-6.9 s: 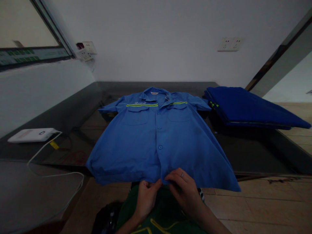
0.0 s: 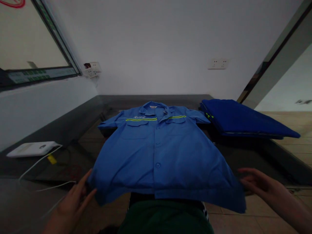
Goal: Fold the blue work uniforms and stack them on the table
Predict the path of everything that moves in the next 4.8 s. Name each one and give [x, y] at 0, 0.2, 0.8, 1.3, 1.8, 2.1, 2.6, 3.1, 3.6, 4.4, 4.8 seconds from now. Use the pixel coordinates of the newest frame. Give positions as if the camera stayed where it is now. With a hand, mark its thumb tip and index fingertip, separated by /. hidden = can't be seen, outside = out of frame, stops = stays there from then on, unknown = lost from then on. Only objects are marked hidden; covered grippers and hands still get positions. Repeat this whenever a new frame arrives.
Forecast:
blue work shirt with yellow stripes: [157, 147] [157, 146] [157, 147] [157, 148] [156, 148] [156, 148] [155, 142] stops
right hand: [237, 179]/[235, 171] [219, 149]/[218, 145] [205, 135]/[208, 131] [205, 131]/[205, 130] [200, 124]/[198, 123] [176, 109]/[170, 110] [169, 112]/[166, 113] [166, 102]/[163, 103] [159, 103]/[160, 103] [161, 103]/[161, 103] [163, 103]/[163, 103]

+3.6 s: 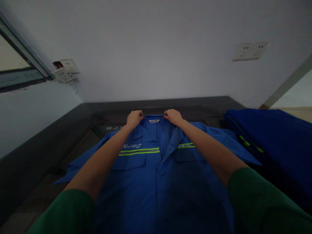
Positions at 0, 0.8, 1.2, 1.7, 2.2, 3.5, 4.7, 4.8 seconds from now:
left hand: [145, 117]/[143, 117] [140, 118]/[139, 118] [142, 119]/[140, 118] [142, 125]/[147, 126] [141, 124]/[143, 126] [153, 138]/[154, 134] [155, 139]/[157, 136] [156, 139]/[159, 135]
right hand: [163, 117]/[164, 116] [165, 117]/[166, 117] [168, 117]/[168, 116] [181, 120]/[174, 123] [166, 127]/[166, 126] [159, 139]/[154, 133] [175, 127]/[172, 129] [177, 125]/[173, 125]

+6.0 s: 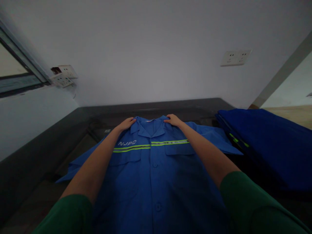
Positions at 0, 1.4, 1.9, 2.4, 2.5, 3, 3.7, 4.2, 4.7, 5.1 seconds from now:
left hand: [139, 120]/[136, 124] [139, 122]/[136, 125] [136, 122]/[139, 120] [137, 127]/[140, 121] [138, 124]/[141, 118] [165, 118]/[163, 121] [171, 123]/[169, 118] [169, 125]/[169, 118] [94, 158]/[95, 146] [79, 145]/[80, 143]
right hand: [164, 121]/[165, 120] [141, 119]/[138, 116] [137, 131]/[137, 125] [141, 130]/[140, 124] [153, 121]/[150, 118] [186, 123]/[189, 124] [202, 132]/[204, 126] [211, 136]/[209, 129] [143, 137]/[140, 131] [121, 145]/[125, 137]

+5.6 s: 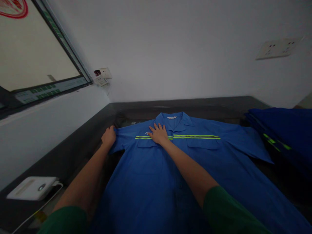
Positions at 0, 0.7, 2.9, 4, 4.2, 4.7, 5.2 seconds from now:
blue work shirt with yellow stripes: [175, 168] [175, 170] [177, 176] [191, 200] [197, 191] [202, 184] [197, 182]
left hand: [114, 130]/[114, 126] [123, 139]/[124, 133] [117, 138]/[116, 130] [144, 113]/[143, 103] [172, 120]/[170, 111] [187, 126]/[183, 117] [157, 121]/[160, 116]

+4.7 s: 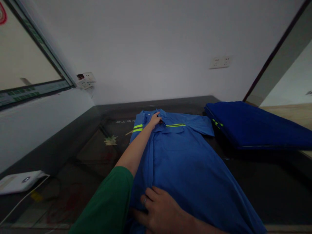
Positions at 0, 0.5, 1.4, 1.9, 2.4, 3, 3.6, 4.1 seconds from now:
blue work shirt with yellow stripes: [173, 159] [170, 160] [166, 152] [166, 152] [166, 154] [165, 152] stops
left hand: [162, 119]/[160, 112] [139, 116]/[141, 113] [140, 117]/[140, 117] [145, 118]/[146, 116] [151, 123]/[148, 117] [139, 118]/[138, 115] [148, 123]/[146, 119] [150, 123]/[148, 118]
right hand: outside/[133, 211] [160, 148]/[154, 147] [166, 123]/[164, 122] [164, 128]/[164, 123] [165, 135]/[165, 126] [166, 126]/[166, 119] [166, 119]/[168, 117] [163, 119]/[165, 113]

